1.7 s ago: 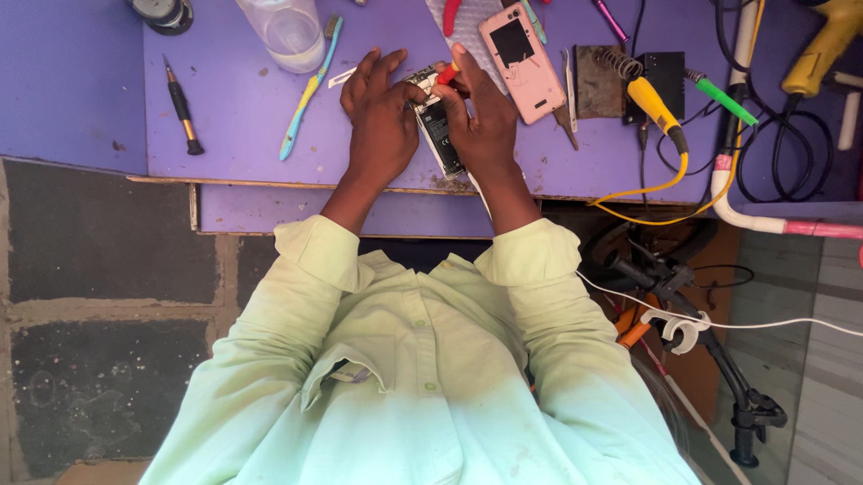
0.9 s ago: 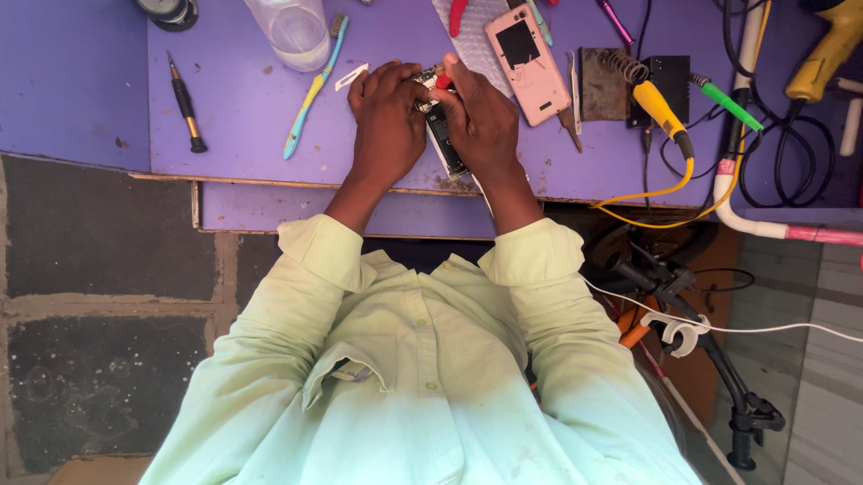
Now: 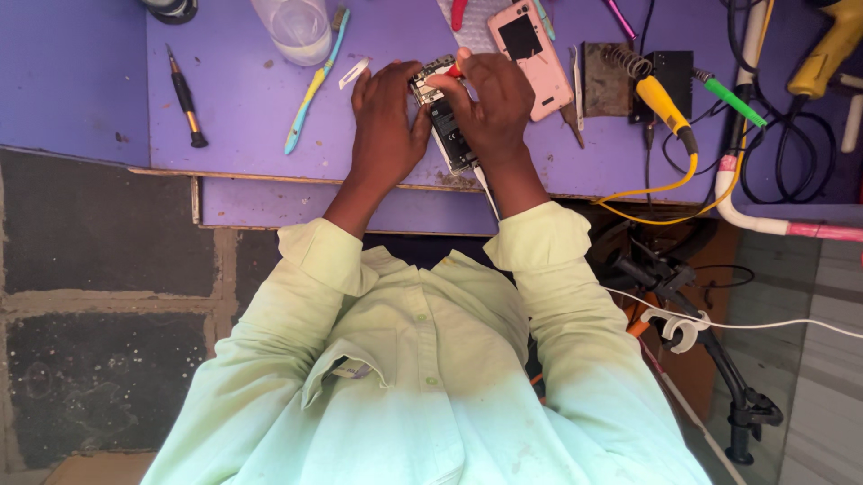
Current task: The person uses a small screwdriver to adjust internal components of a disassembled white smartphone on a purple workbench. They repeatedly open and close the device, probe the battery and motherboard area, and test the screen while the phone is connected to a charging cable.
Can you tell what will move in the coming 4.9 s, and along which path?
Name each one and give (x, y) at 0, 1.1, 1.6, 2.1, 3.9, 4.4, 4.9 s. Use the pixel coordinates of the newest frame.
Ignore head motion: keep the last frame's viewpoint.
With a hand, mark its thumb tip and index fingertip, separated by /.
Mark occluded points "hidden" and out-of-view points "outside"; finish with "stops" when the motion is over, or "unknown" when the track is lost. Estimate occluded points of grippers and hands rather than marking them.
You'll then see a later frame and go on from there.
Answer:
red and yellow screwdriver: (454, 70) (449, 74) (448, 66) (446, 66) (579, 98) (581, 105) (599, 121)
left hand: (424, 112)/(417, 67) (419, 111)/(415, 68) (444, 125)/(420, 65) (442, 123)/(420, 65) (532, 25)/(524, 21) (550, 38)/(541, 36) (546, 29)/(533, 35)
right hand: (432, 78)/(460, 56) (434, 80)/(456, 52) (438, 78)/(456, 50) (440, 80)/(454, 54) (572, 109)/(600, 114) (575, 115)/(605, 123) (596, 127)/(626, 131)

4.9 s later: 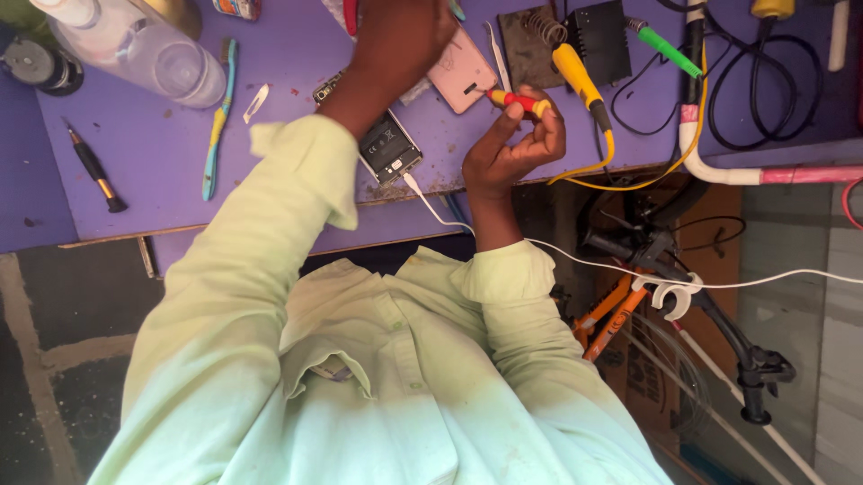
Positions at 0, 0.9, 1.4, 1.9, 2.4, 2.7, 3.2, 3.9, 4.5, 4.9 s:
red and yellow screwdriver: (514, 101) (458, 138) (405, 130) (387, 117) (384, 114) (382, 113) (378, 112) (356, 114) (367, 78) (349, 70)
left hand: (445, 7)/(434, 16) (341, 126)/(333, 120) (344, 135)/(341, 126) (348, 139)/(336, 133) (349, 139)/(337, 132) (348, 138)/(337, 133) (339, 137)/(330, 129) (344, 138)/(335, 129) (332, 141)/(346, 113) (333, 137)/(347, 102)
right hand: (513, 107)/(544, 106) (462, 142)/(499, 131) (409, 134)/(443, 120) (389, 123)/(421, 106) (386, 121)/(415, 106) (386, 120)/(416, 103) (379, 113)/(405, 98) (356, 127)/(372, 97) (363, 96)/(378, 54) (347, 87)/(355, 45)

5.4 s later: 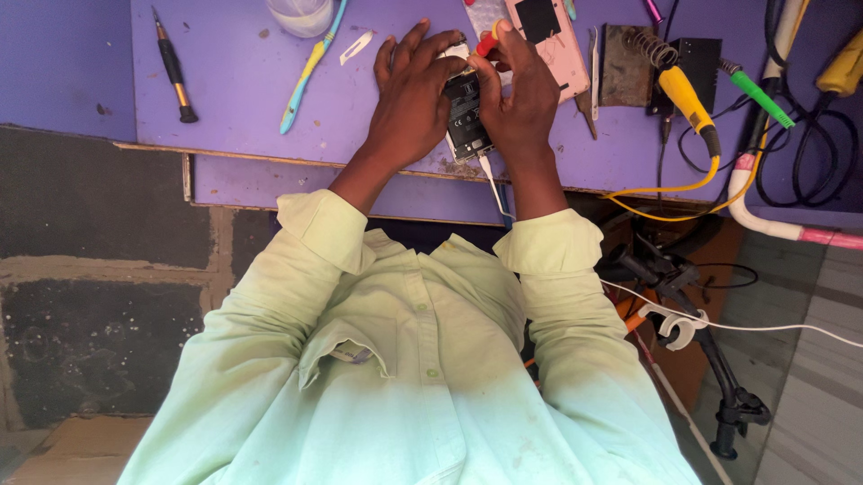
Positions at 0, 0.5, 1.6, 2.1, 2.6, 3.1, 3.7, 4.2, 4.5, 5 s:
red and yellow screwdriver: (487, 43) (483, 46) (493, 51) (486, 34) (498, 41) (495, 39) (494, 38) (493, 44) (491, 43) (559, 89)
left hand: (436, 100)/(462, 66) (437, 102)/(461, 66) (442, 91)/(448, 40) (445, 88)/(448, 34) (444, 92)/(448, 40) stops
right hand: (471, 57)/(505, 26) (471, 58)/(501, 27) (474, 53)/(501, 36) (477, 44)/(495, 19) (477, 45)/(506, 19) (482, 46)/(507, 18) (481, 48)/(506, 25) (484, 54)/(507, 38) (480, 53)/(502, 37) (558, 98)/(568, 81)

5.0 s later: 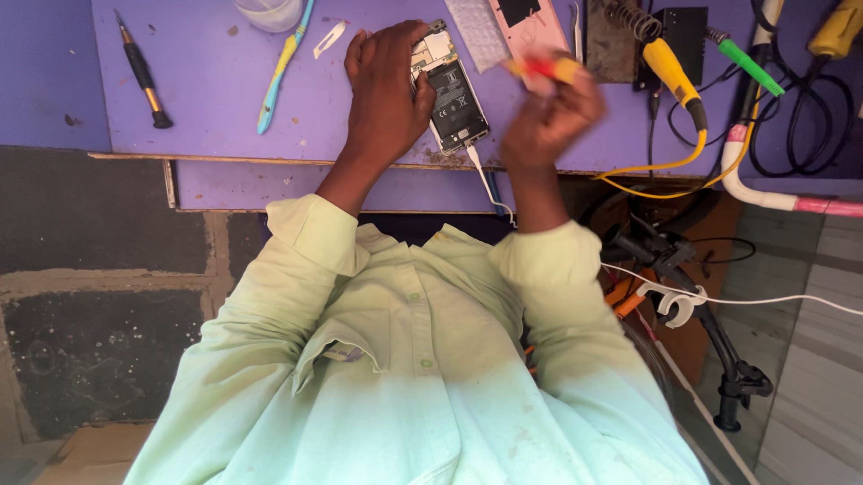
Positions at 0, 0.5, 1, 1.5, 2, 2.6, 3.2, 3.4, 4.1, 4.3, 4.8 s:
red and yellow screwdriver: (539, 67) (547, 108) (515, 122) (517, 130) (520, 130) (524, 144) (525, 144) (524, 127) (530, 72) (503, 56) (438, 29)
pink phone back cover: (529, 24) (529, 24) (529, 24) (529, 24) (544, 51) (550, 57) (529, 35) stops
left hand: (421, 80)/(422, 27) (424, 81)/(425, 30) (424, 81)/(425, 31) (424, 83)/(427, 31) (423, 82)/(424, 32) (422, 81)/(421, 31) (421, 81)/(421, 31) (405, 68)/(401, 26) (391, 63)/(393, 43) (395, 63)/(393, 41) (411, 66)/(385, 32)
right hand: (538, 77)/(548, 58) (523, 95)/(541, 80) (511, 120)/(517, 101) (513, 105)/(521, 105) (514, 104)/(521, 104) (521, 107)/(526, 113) (521, 104)/(527, 109) (518, 101)/(527, 98) (530, 73)/(529, 60) (509, 52)/(537, 43) (439, 29)/(456, 15)

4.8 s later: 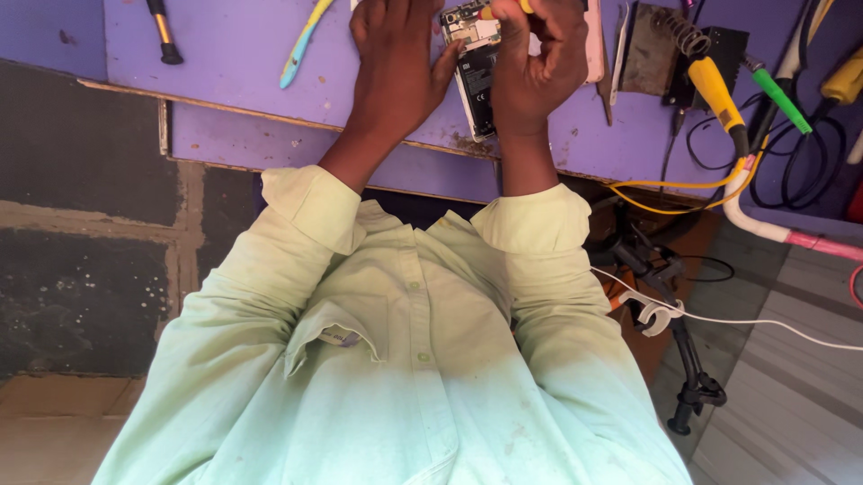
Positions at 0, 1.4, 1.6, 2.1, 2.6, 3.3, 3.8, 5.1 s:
red and yellow screwdriver: (502, 11) (512, 7) (505, 6) (493, 10) outside outside outside outside
blue and yellow toothbrush: (317, 13) (317, 13) (282, 31) (292, 12) outside stops
left hand: (458, 45)/(440, 2) (407, 15)/(396, 23) (386, 23)/(370, 38) (387, 23)/(368, 31) (434, 46)/outside (466, 48)/outside (464, 55)/outside (462, 51)/outside
right hand: (504, 11)/outside (527, 7)/outside (513, 8)/outside (495, 3)/outside (501, 11)/outside (488, 0)/outside outside outside

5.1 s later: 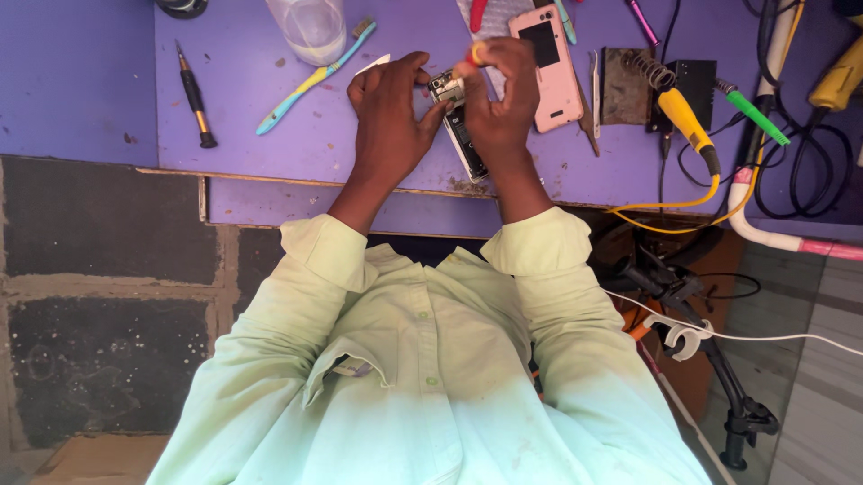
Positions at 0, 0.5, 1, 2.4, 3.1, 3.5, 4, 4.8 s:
red and yellow screwdriver: (469, 62) (476, 60) (500, 77) (467, 92) (465, 95) (466, 91) (457, 89) (556, 143)
left hand: (445, 109)/(424, 54) (444, 109)/(423, 55) (409, 78)/(403, 53) (405, 90)/(403, 56) (410, 92)/(410, 59) (409, 92)/(409, 58) (409, 94)/(410, 61) (436, 115)/(446, 72)
right hand: (459, 66)/(481, 49) (477, 68)/(495, 44) (500, 86)/(524, 65) (466, 100)/(479, 80) (452, 105)/(479, 91) (457, 101)/(478, 89) (450, 97)/(465, 82) (549, 149)/(580, 161)

